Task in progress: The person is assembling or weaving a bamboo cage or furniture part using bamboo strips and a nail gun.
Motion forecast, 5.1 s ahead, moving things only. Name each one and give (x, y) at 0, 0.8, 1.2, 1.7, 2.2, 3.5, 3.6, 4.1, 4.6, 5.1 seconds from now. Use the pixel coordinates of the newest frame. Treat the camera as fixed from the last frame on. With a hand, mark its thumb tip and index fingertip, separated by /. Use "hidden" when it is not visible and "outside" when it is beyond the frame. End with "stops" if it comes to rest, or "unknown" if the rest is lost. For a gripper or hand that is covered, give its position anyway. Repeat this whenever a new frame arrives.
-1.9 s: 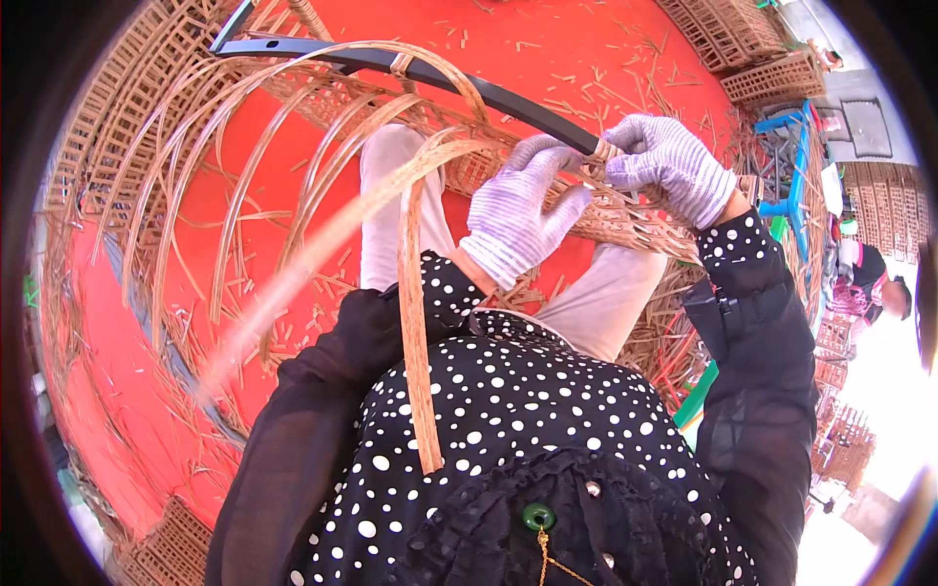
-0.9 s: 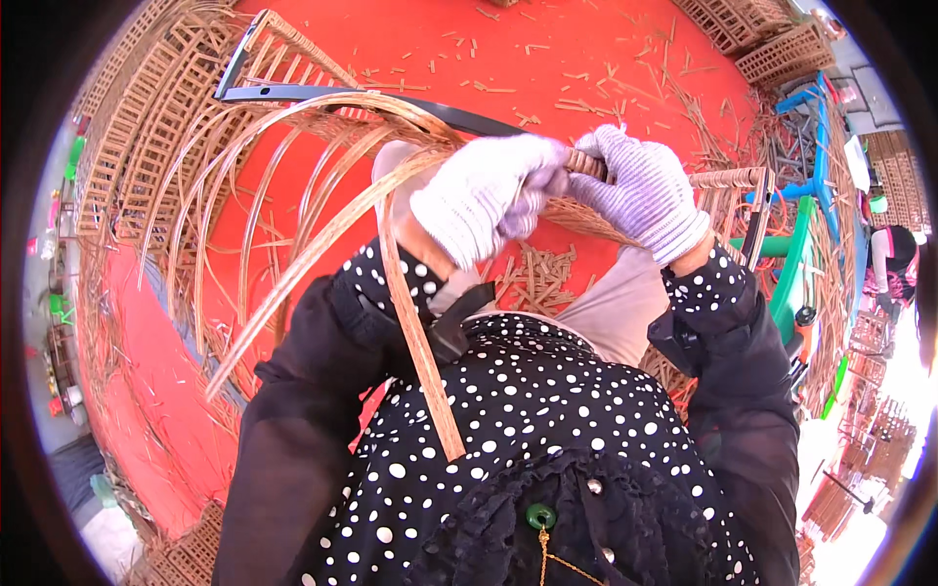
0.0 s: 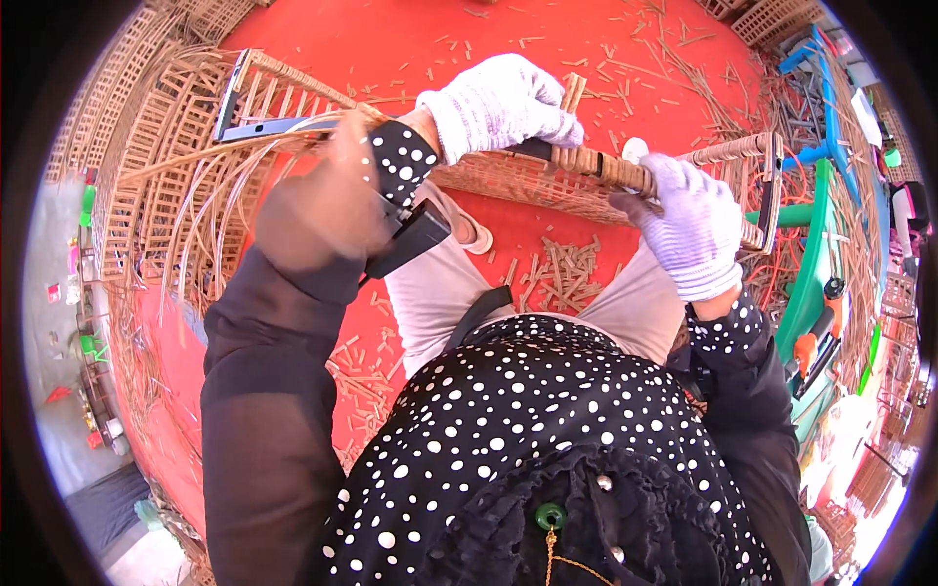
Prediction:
woven basket with black metal frame: (506, 173) (597, 156) (579, 166) (578, 185) (582, 191) (601, 176) (604, 175) (610, 182) (612, 177) (541, 179)
orange nail gun: (821, 328) (834, 324) (845, 328) (796, 262) (731, 242) (839, 329) (837, 331) (835, 313) stops
red-handled snips: hidden hidden hidden hidden hidden hidden hidden (744, 458) (763, 457) (757, 229)
short bamboo strip: (572, 100) (584, 86) (628, 105) (641, 117) (644, 117) (621, 212) (623, 211) (613, 214) (601, 216) (589, 219)
left hand: (573, 140)/(555, 140) (593, 110)/(575, 121) (636, 143)/(593, 143) (652, 162)/(619, 154) (653, 161)/(630, 157) (600, 193)/(648, 163) (603, 193)/(648, 165) (620, 172)/(605, 164) (614, 179)/(615, 153) (588, 231)/(611, 209)
right hand: (616, 195)/(644, 162) (819, 323)/(841, 346) (839, 329)/(840, 327) (798, 338)/(791, 338) (747, 353)/(752, 339) (822, 333)/(827, 331) (819, 331)/(823, 330) (824, 396)/(821, 403) (762, 447)/(764, 444) (764, 258)/(778, 201)

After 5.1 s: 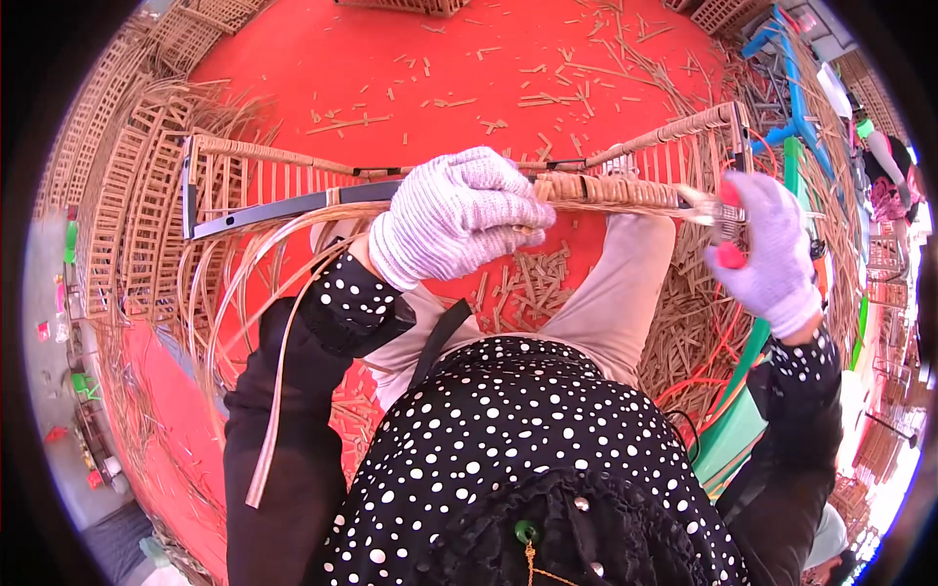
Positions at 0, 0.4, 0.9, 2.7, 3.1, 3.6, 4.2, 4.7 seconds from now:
woven basket with black metal frame: (476, 193) (469, 181) (472, 188) (439, 142) (432, 167) (499, 149) (418, 153) (421, 196)
red-handled snips: (721, 217) (631, 180) (671, 164) hidden hidden hidden hidden hidden
short bamboo strip: (528, 230) (530, 173) (532, 101) hidden hidden hidden hidden hidden
bamboo binding strip: hidden hidden hidden outside outside outside outside (560, 158)
left hand: (529, 241)/(549, 216) (543, 165)/(550, 153) (496, 88)/(509, 72) (556, 139)/(515, 100) (589, 178)/(545, 129) (579, 87)/(522, 64) (585, 171)/(532, 122) (573, 217)/(533, 163)
right hand: (731, 246)/(740, 184) (644, 213)/(640, 131) (676, 198)/(694, 139) outside/(629, 21) (706, 34)/(689, 63) outside (710, 15)/(727, 92) outside/(691, 21)

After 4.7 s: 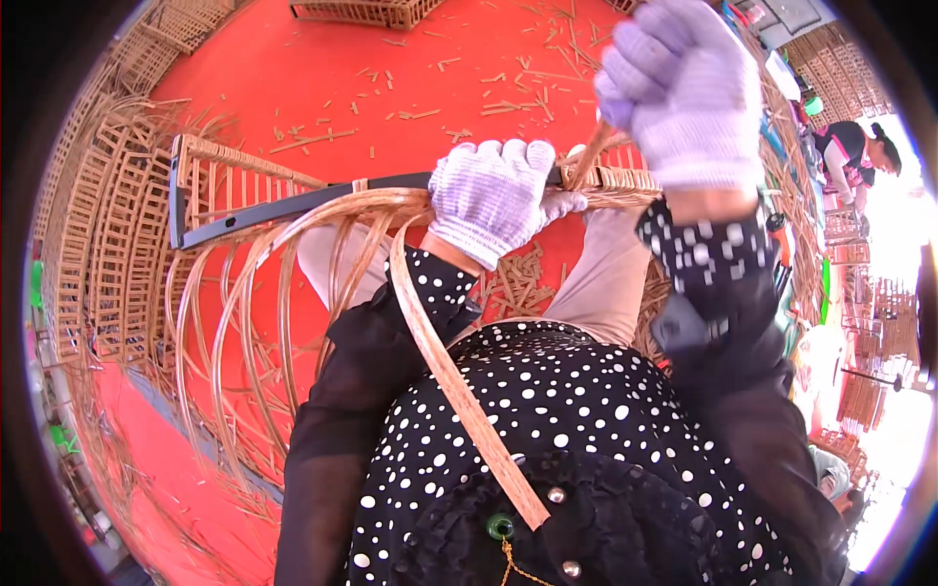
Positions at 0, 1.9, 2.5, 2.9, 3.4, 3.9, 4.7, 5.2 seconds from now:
woven basket with black metal frame: (432, 198) (436, 186) (461, 182) (498, 182) (497, 193) (468, 182) (489, 186) (457, 180)
bamboo binding strip: (589, 154) hidden (559, 173) (544, 146) (546, 150) (537, 152) (530, 146) (501, 144)
left hand: (574, 208)/(537, 162) (562, 165)/(555, 152) (604, 217)/(583, 216) (568, 123)/(544, 117) (559, 91)/(555, 65) (572, 193)/(561, 203) (543, 118)/(505, 131) (536, 185)/(523, 164)
right hand: outside/(695, 52) (572, 157)/(567, 137) (566, 167)/(558, 128) (559, 183)/(574, 139) (548, 166)/(549, 145) (544, 170)/(541, 146) (544, 210)/(548, 140) (537, 181)/(534, 148)

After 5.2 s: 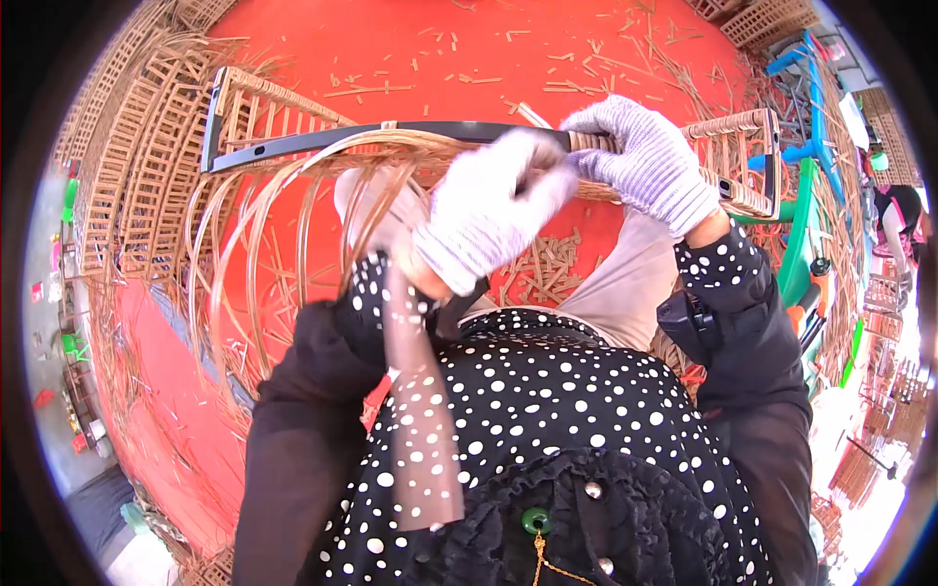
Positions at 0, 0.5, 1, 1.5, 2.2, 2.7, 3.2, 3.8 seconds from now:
woven basket with black metal frame: (484, 149) (481, 159) (513, 157) (500, 166) (569, 168) (547, 163) (518, 170) (505, 174)
orange nail gun: (811, 308) (811, 308) (811, 308) (811, 308) (811, 308) (815, 320) (666, 161) (543, 159)
bamboo binding strip: (536, 119) (572, 157) (554, 164) (541, 103) (519, 98) (564, 105) (568, 101) hidden
left hand: (564, 168)/(554, 143) (579, 173)/(568, 202) (563, 171)/(572, 127) (558, 138)/(540, 133) (514, 162)/(518, 139) (551, 153)/(575, 140) (587, 141)/(557, 146) (598, 137)/(571, 141)
right hand: (570, 164)/(572, 129) (567, 172)/(569, 133) (545, 171)/(574, 144) (559, 170)/(575, 147) (817, 336)/(819, 342) (809, 317)/(812, 316) (796, 317)/(800, 278) (703, 323)/(706, 288)

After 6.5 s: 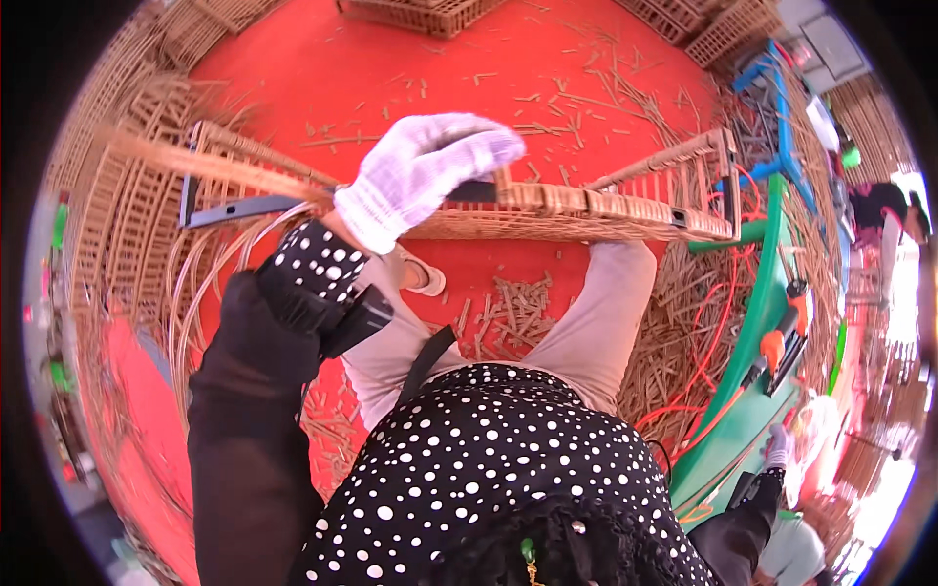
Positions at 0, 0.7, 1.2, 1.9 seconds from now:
woven basket with black metal frame: (484, 212) (443, 238) (440, 222) (484, 181)
red-handled snips: hidden (532, 217) (765, 244) hidden
bamboo binding strip: (503, 179) (509, 204) (501, 141) hidden
left hand: (503, 146)/(514, 145) (506, 162)/(520, 163) (467, 98)/(490, 91) (502, 123)/(497, 94)
right hand: (777, 431)/(780, 427) (641, 238)/(604, 163) (751, 258)/(769, 224) (760, 269)/(778, 245)

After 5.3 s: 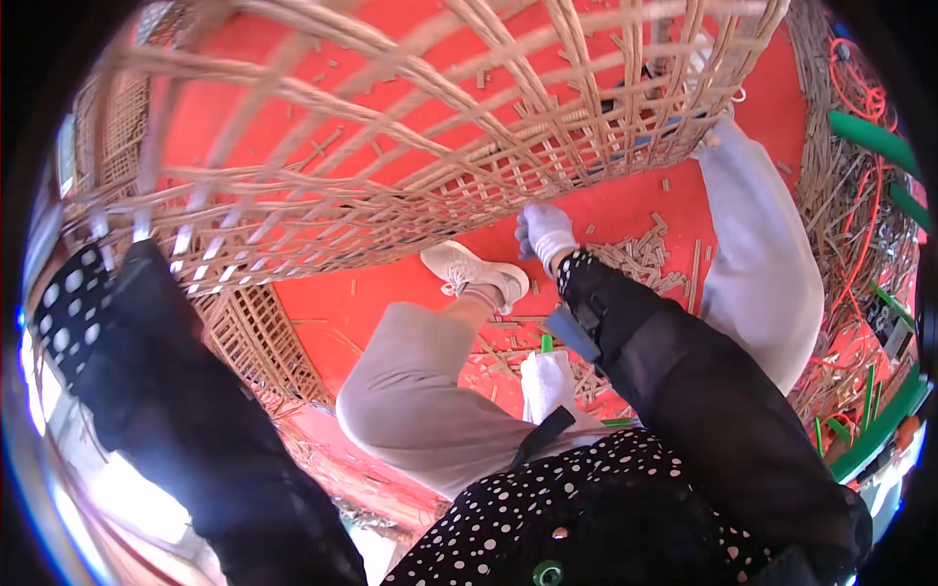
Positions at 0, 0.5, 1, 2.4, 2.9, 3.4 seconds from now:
woven basket with black metal frame: hidden (433, 517) outside (393, 552) (374, 569) (439, 579)
long bamboo strip: hidden hidden hidden outside (262, 545) outside
right hand: (531, 207)/(522, 214) (519, 263)/(515, 201) outside unknown

